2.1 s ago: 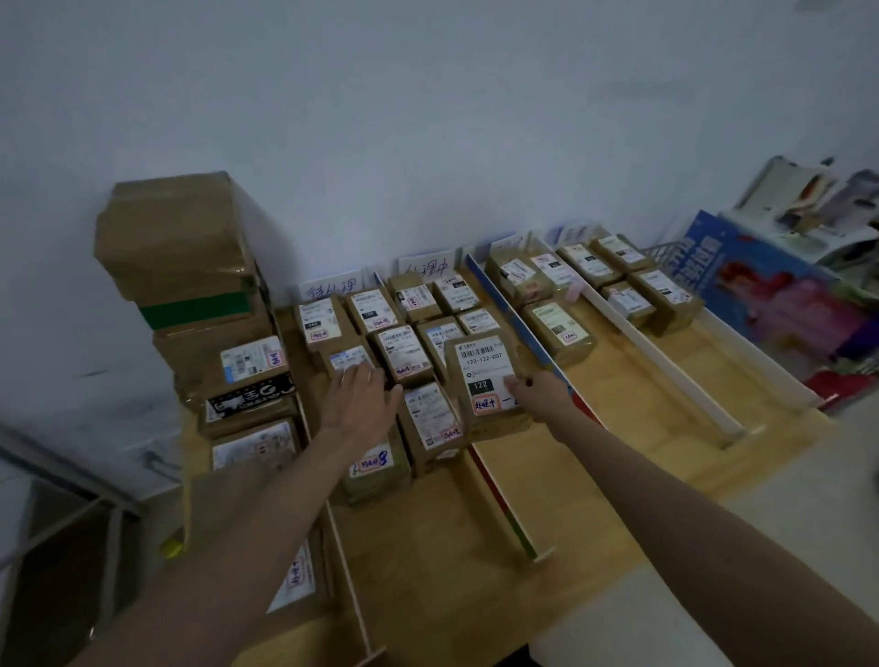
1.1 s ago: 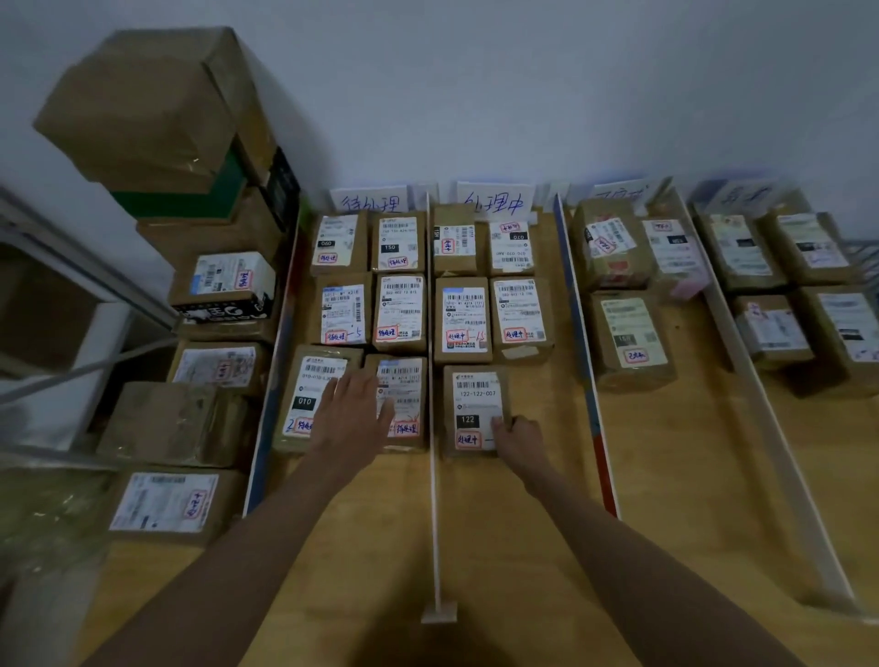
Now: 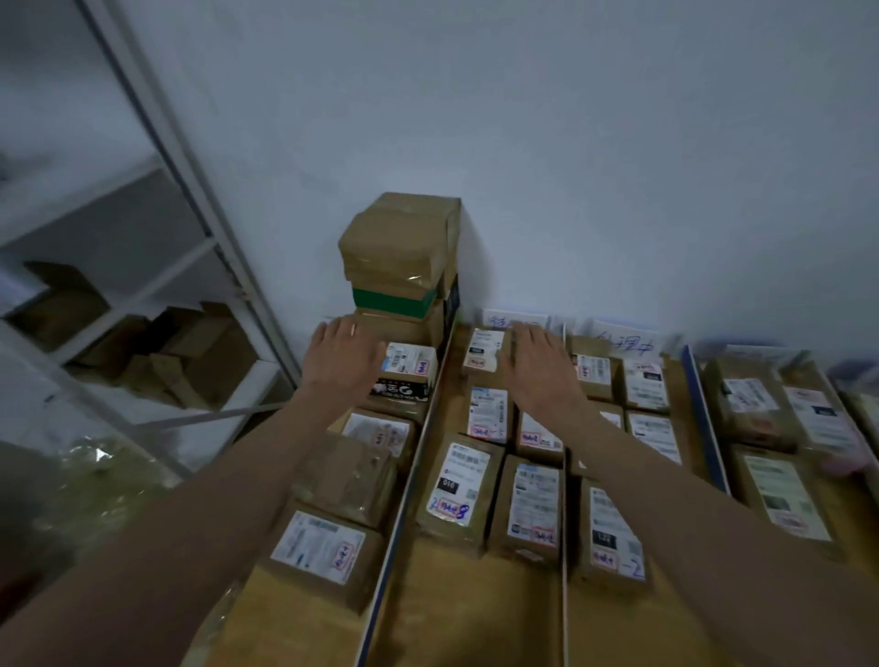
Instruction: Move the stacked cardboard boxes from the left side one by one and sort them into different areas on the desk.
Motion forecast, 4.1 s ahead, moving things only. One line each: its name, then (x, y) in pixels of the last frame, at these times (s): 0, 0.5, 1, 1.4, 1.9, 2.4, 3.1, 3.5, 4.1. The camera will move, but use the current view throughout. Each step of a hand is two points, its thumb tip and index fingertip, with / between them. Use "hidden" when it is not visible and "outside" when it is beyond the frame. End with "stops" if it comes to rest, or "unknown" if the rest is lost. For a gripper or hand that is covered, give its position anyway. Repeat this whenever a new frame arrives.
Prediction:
larger cardboard box with yellow-marked label: (394, 252) (394, 252) (392, 246) (391, 242) (443, 317) (459, 371) (645, 515) outside outside
left hand: (378, 341)/(364, 327) (329, 246)/(315, 243) (345, 234)/(347, 248) (348, 224)/(344, 232) (421, 278)/(411, 269) (447, 311)/(428, 331) (583, 428)/(576, 397) (757, 589)/(730, 534) outside
right hand: (502, 347)/(516, 323) (423, 245)/(441, 247) (421, 243)/(437, 253) (431, 232)/(445, 242) (496, 297)/(513, 314) (494, 365)/(512, 377) (699, 533)/(719, 582) outside outside

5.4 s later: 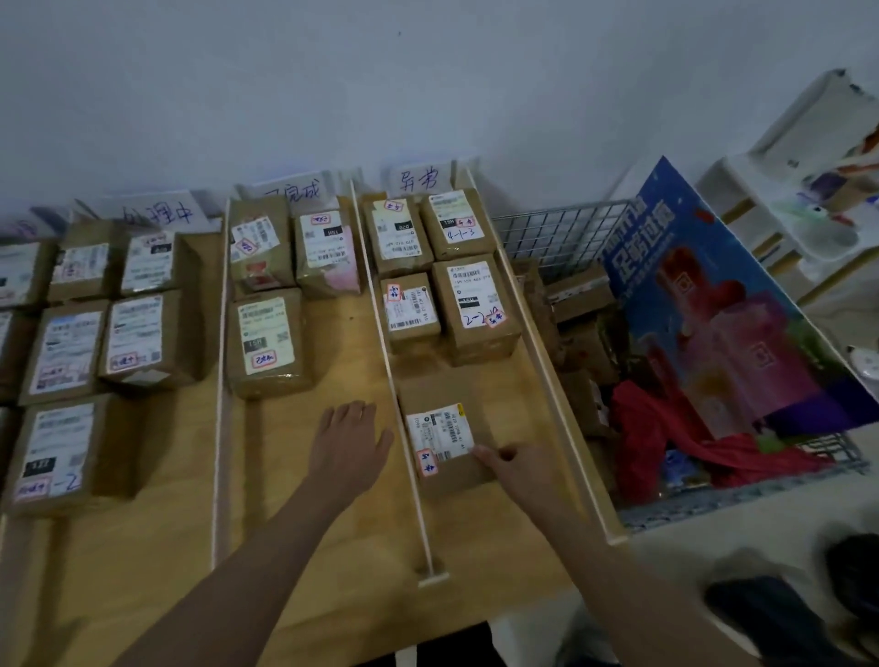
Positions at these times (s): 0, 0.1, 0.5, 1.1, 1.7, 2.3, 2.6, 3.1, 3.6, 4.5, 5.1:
larger cardboard box with yellow-marked label: (445, 429) (441, 428) (431, 418) (425, 392) (430, 387) stops
left hand: (388, 425)/(370, 402) (390, 429)/(373, 408) (389, 425)/(376, 406) (380, 402)/(364, 380) (225, 349)/(197, 330) outside outside outside outside outside outside
right hand: (476, 445)/(491, 473) (472, 443)/(491, 470) (458, 430)/(478, 451) (449, 403)/(469, 424) (366, 301)/(371, 268) outside outside outside outside outside outside

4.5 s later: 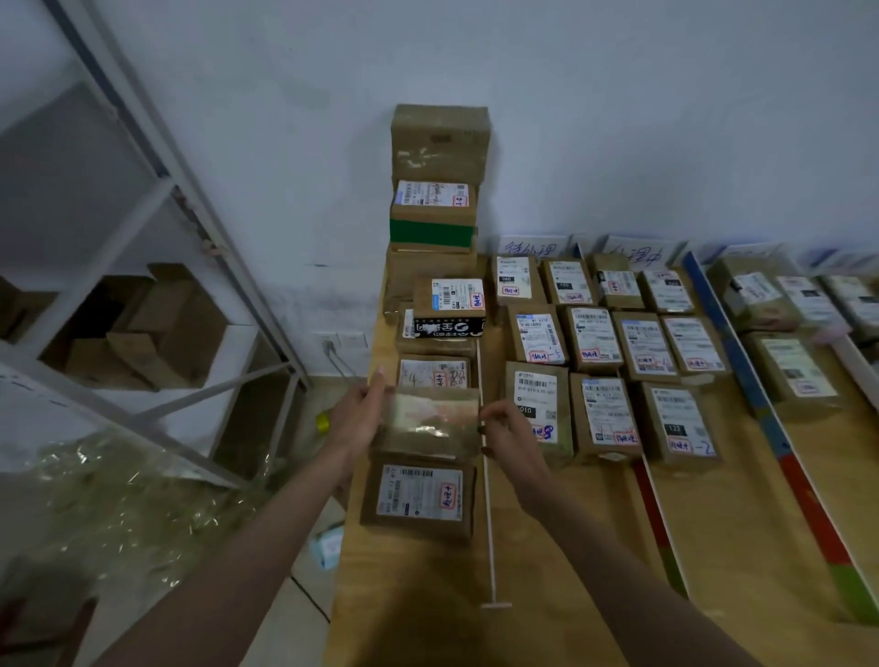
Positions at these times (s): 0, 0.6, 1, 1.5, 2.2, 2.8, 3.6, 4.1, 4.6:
taped cardboard box labeled 070: (429, 424) (431, 426) (455, 426) (563, 501) (538, 507) stops
cardboard box with barcode label and red stamp: (420, 496) (420, 496) (420, 496) (420, 496) (420, 496) (420, 496) (376, 546) (361, 549) (366, 494)
left hand: (383, 365)/(396, 393) (405, 391)/(410, 383) (441, 377)/(447, 357) (481, 447)/(472, 425) (459, 522)/(442, 493) (402, 513)/(389, 484) (342, 539)/(313, 505) (346, 546)/(342, 542) (359, 494)/(355, 497)
right hand: (485, 420)/(478, 416) (462, 428)/(470, 428) (475, 442)/(488, 468) (584, 529)/(590, 552) (558, 528)/(562, 543) (524, 481)/(533, 449) (388, 556)/(415, 552) (386, 531)/(406, 544) (471, 473)/(488, 444)

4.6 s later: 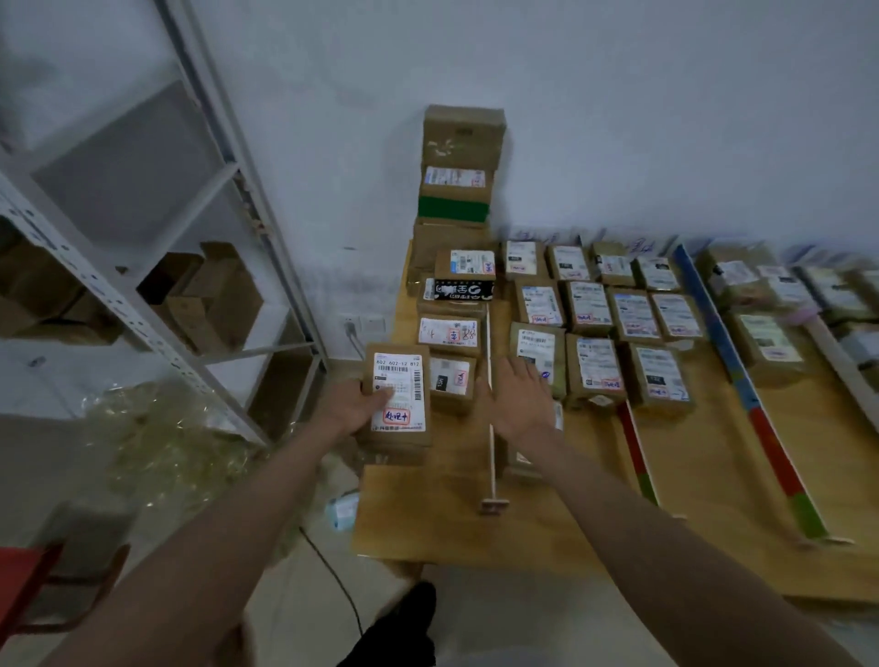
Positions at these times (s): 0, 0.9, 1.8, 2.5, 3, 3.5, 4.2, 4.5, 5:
cardboard box with barcode label and red stamp: (397, 395) (675, 426) (743, 384) (727, 383) (715, 381) stops
left hand: (393, 388)/(389, 395) (690, 415)/(660, 431) (761, 371)/(732, 387) (739, 375)/(714, 385) (749, 408)/(709, 374) (749, 384)/(714, 350) (665, 346)/(624, 315) (565, 376)/(527, 348) (470, 383)/(439, 358)
right hand: (482, 375)/(496, 360) (801, 461)/(818, 440) (858, 382)/(863, 362) (850, 386)/(849, 357) (842, 387)/(840, 361) (844, 376)/(842, 351) (763, 333)/(746, 306) (679, 367)/(670, 336) (563, 379)/(563, 351)

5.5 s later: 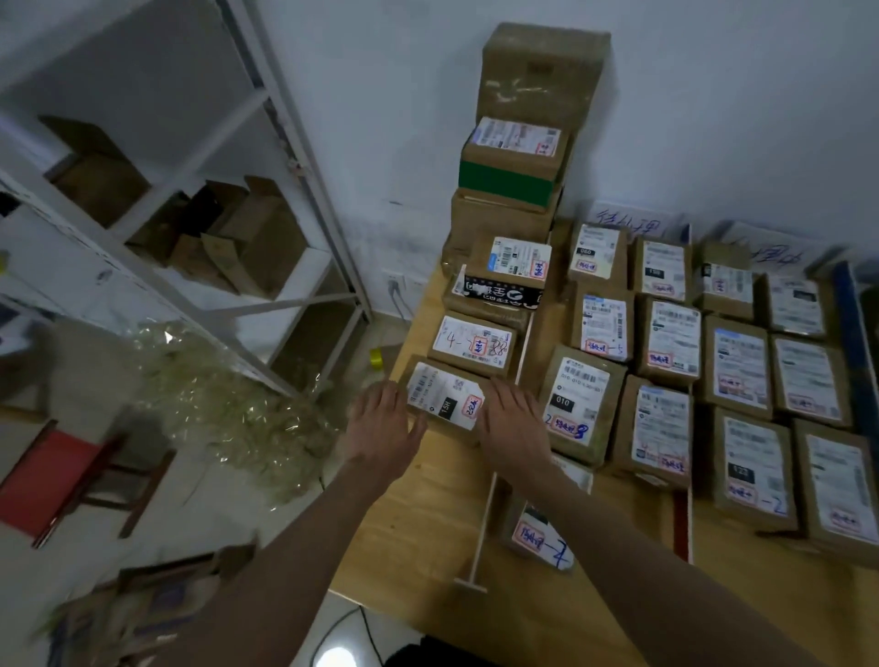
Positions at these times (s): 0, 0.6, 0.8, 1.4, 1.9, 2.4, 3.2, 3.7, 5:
small cardboard box labeled 158: (446, 397) (410, 421) (404, 425) (405, 417) (475, 425) (695, 589) outside outside outside
left hand: (424, 409)/(404, 385) (401, 422)/(390, 392) (388, 431)/(386, 389) (353, 399)/(359, 368) (404, 413)/(410, 371) (587, 531)/(595, 469) outside outside outside
right hand: (482, 404)/(485, 379) (425, 447)/(429, 443) (406, 452)/(430, 445) (417, 439)/(421, 438) (493, 459)/(496, 458) (730, 656)/(725, 635) outside outside outside

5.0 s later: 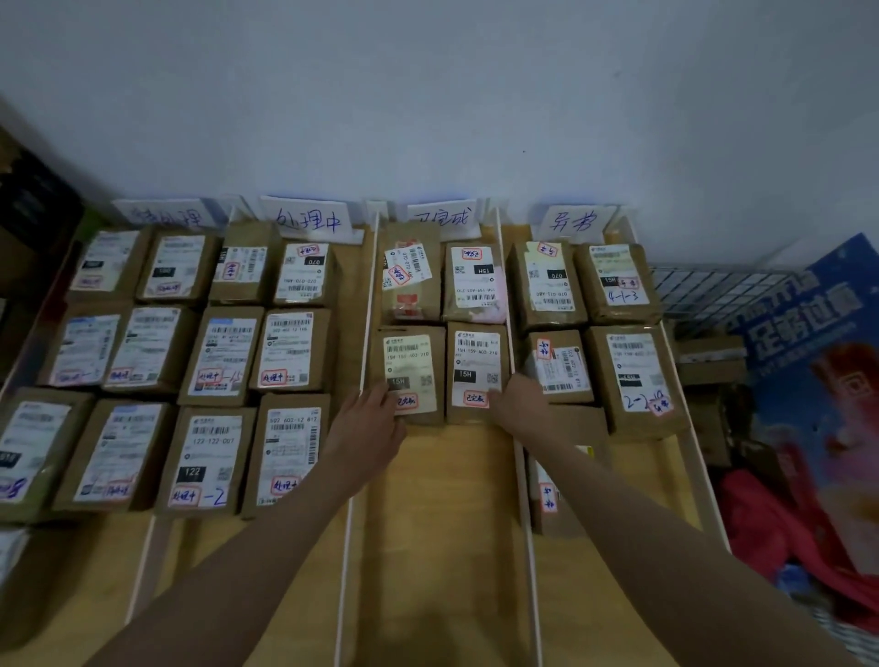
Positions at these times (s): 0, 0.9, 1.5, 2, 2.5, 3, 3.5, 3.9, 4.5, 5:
left hand: (403, 415)/(397, 397) outside outside outside outside outside outside outside outside outside
right hand: (488, 391)/(496, 393) (110, 471)/(130, 412) outside outside outside outside outside outside outside outside

